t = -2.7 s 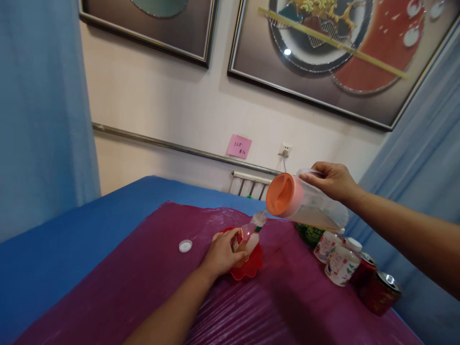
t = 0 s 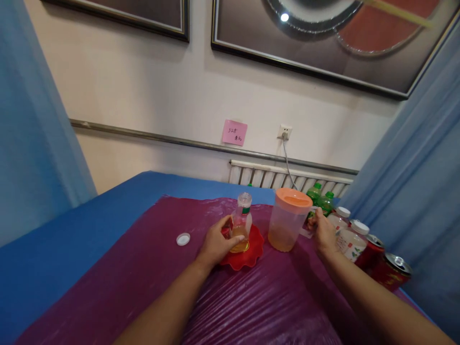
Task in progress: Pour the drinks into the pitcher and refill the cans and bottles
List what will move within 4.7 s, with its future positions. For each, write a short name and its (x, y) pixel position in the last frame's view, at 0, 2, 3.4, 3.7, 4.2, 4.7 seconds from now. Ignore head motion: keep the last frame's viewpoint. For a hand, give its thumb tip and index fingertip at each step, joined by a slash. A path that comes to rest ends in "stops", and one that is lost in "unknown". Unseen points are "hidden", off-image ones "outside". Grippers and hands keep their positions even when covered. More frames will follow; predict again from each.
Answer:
clear plastic pitcher: (287, 224) (295, 219) stops
clear tea bottle with green neck label: (241, 226) (236, 236) (245, 229) stops
white bottle cap: (183, 239) (250, 213) (259, 206) stops
left hand: (242, 236)/(235, 217) (243, 242)/(237, 222) stops
right hand: (318, 209)/(311, 223) (243, 222)/(252, 203) (261, 206)/(258, 198) (252, 210)/(262, 204) (261, 206)/(264, 199) (260, 206)/(265, 198)

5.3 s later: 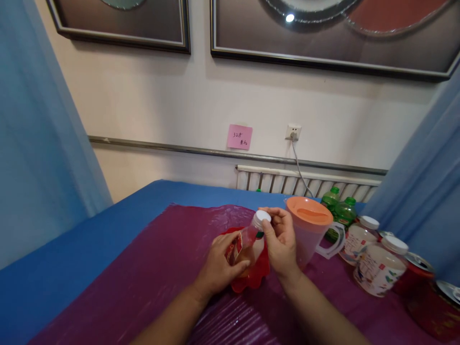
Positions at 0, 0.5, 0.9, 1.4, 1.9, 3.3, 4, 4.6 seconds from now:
clear tea bottle with green neck label: (247, 245) (243, 236) (246, 234) (374, 303) (416, 293) (423, 303) stops
white bottle cap: (262, 218) (244, 205) (246, 203) (428, 250) (449, 259) (454, 275) stops
left hand: (246, 262)/(245, 235) (242, 248)/(232, 224) (246, 248)/(235, 221) (234, 235)/(232, 218) (234, 230)/(230, 217) (196, 218)/(193, 216) (180, 230)/(174, 220) (182, 224)/(176, 214)
right hand: (265, 219)/(270, 213) (240, 232)/(247, 209) (233, 239)/(243, 218) (370, 285)/(380, 262) (403, 268)/(430, 278) outside (284, 328)/(276, 312) (294, 323)/(285, 310)

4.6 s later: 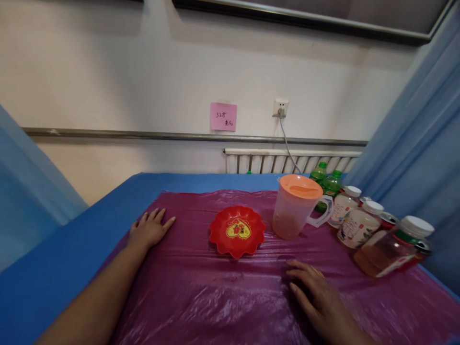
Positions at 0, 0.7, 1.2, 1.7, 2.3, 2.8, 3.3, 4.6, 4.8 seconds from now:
clear plastic pitcher: (293, 211) (293, 211) (293, 211) (302, 212) (324, 212) stops
orange pitcher lid: (300, 187) (300, 187) (300, 187) (310, 186) (327, 186) stops
left hand: (173, 218)/(163, 209) (132, 297)/(129, 270) unknown
right hand: (293, 286)/(284, 277) (302, 342)/(288, 327) (330, 329)/(314, 313) (322, 201)/(317, 209) (337, 219)/(334, 218) (307, 188)/(379, 139) (282, 183)/(304, 151) (275, 189)/(289, 154) (273, 191)/(285, 155)

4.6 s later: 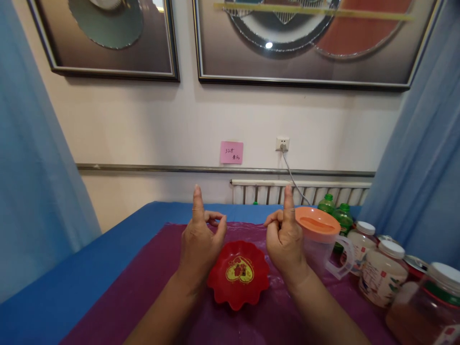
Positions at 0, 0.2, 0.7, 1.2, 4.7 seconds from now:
left hand: (221, 217)/(196, 187) (222, 217)/(196, 187) (233, 220)/(228, 202) (229, 219)/(221, 232) (223, 288)/(217, 298)
right hand: (275, 222)/(286, 187) (274, 224)/(283, 188) (259, 227)/(250, 203) (228, 251)/(224, 240) (388, 268)/(389, 253)

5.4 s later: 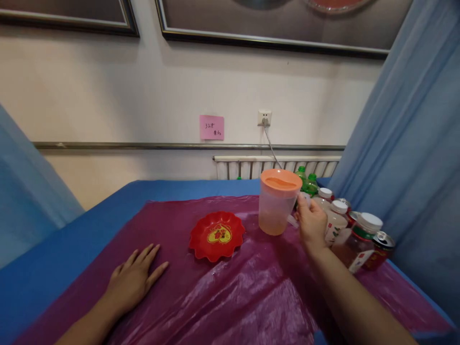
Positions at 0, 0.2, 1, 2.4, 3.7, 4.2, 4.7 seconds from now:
orange pitcher lid: (276, 187) (274, 187) (280, 192) (287, 162) (178, 239) stops
left hand: (164, 264)/(157, 247) (156, 260)/(148, 245) (271, 199)/(276, 194) (273, 168)/(273, 167) unknown

